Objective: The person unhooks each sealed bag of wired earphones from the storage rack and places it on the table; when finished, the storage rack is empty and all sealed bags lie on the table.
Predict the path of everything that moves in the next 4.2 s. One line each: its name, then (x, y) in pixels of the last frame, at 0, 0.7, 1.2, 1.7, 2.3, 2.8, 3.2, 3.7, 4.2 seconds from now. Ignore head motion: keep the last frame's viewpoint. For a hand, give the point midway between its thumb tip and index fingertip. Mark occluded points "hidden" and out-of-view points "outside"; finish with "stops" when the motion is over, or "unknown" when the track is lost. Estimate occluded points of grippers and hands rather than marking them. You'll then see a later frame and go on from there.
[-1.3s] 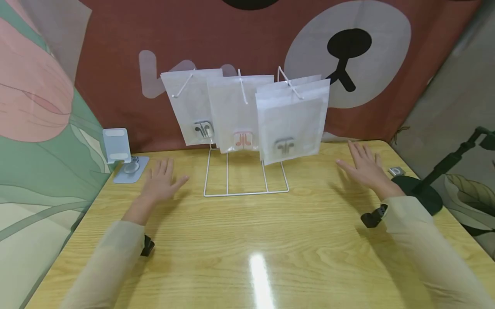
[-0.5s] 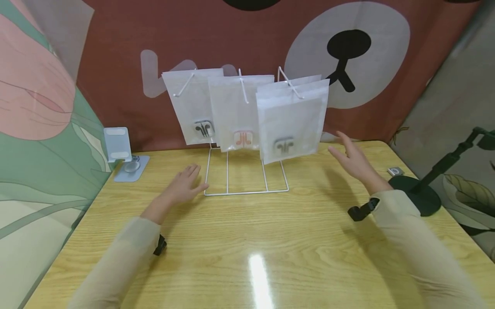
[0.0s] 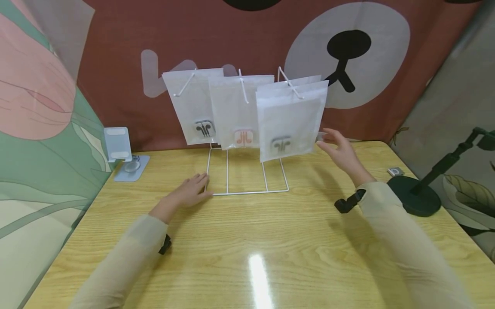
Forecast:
sealed bag of black earphones: (291, 124) (293, 124) (296, 127) (304, 132) (357, 137) (366, 141) (358, 154) (337, 158) (319, 168)
right hand: (323, 135) (318, 138) (321, 141) (328, 144) (370, 150) (393, 160) (383, 160) (363, 161) (346, 168)

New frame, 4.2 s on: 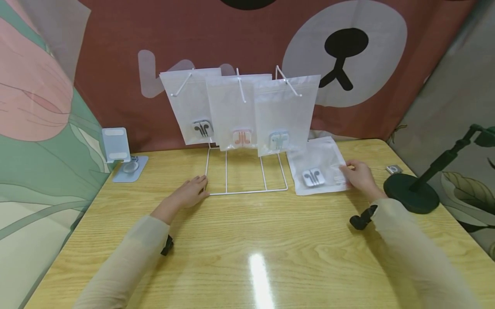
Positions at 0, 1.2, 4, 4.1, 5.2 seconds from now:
sealed bag of pale blue earphones: (285, 116) (285, 116) (292, 128) (295, 131) (318, 159)
right hand: (345, 167) (342, 173) (323, 98) (327, 101) (354, 130)

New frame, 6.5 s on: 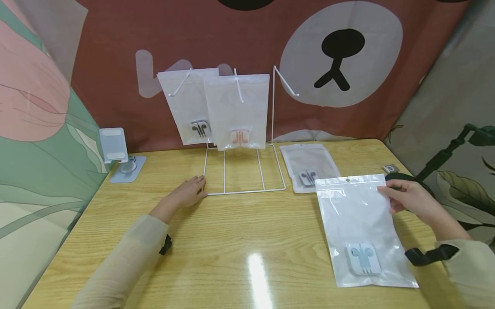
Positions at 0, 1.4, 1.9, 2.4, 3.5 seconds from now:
sealed bag of pale blue earphones: (364, 230) (372, 247) stops
right hand: (381, 190) (382, 201) (363, 156) (320, 125) unknown

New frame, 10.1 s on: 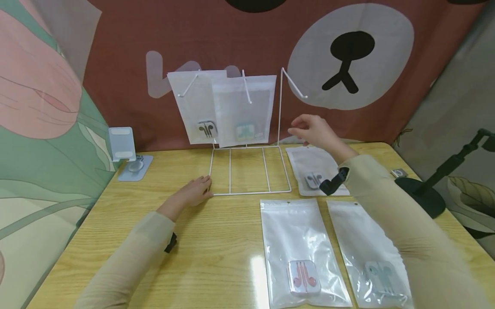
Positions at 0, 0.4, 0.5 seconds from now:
right hand: (292, 129) (280, 103) unknown

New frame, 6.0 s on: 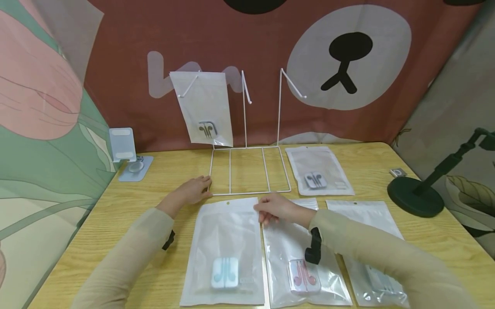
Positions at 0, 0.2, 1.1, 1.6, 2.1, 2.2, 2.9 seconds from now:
right hand: (258, 213) (257, 211) (275, 179) (277, 192) stops

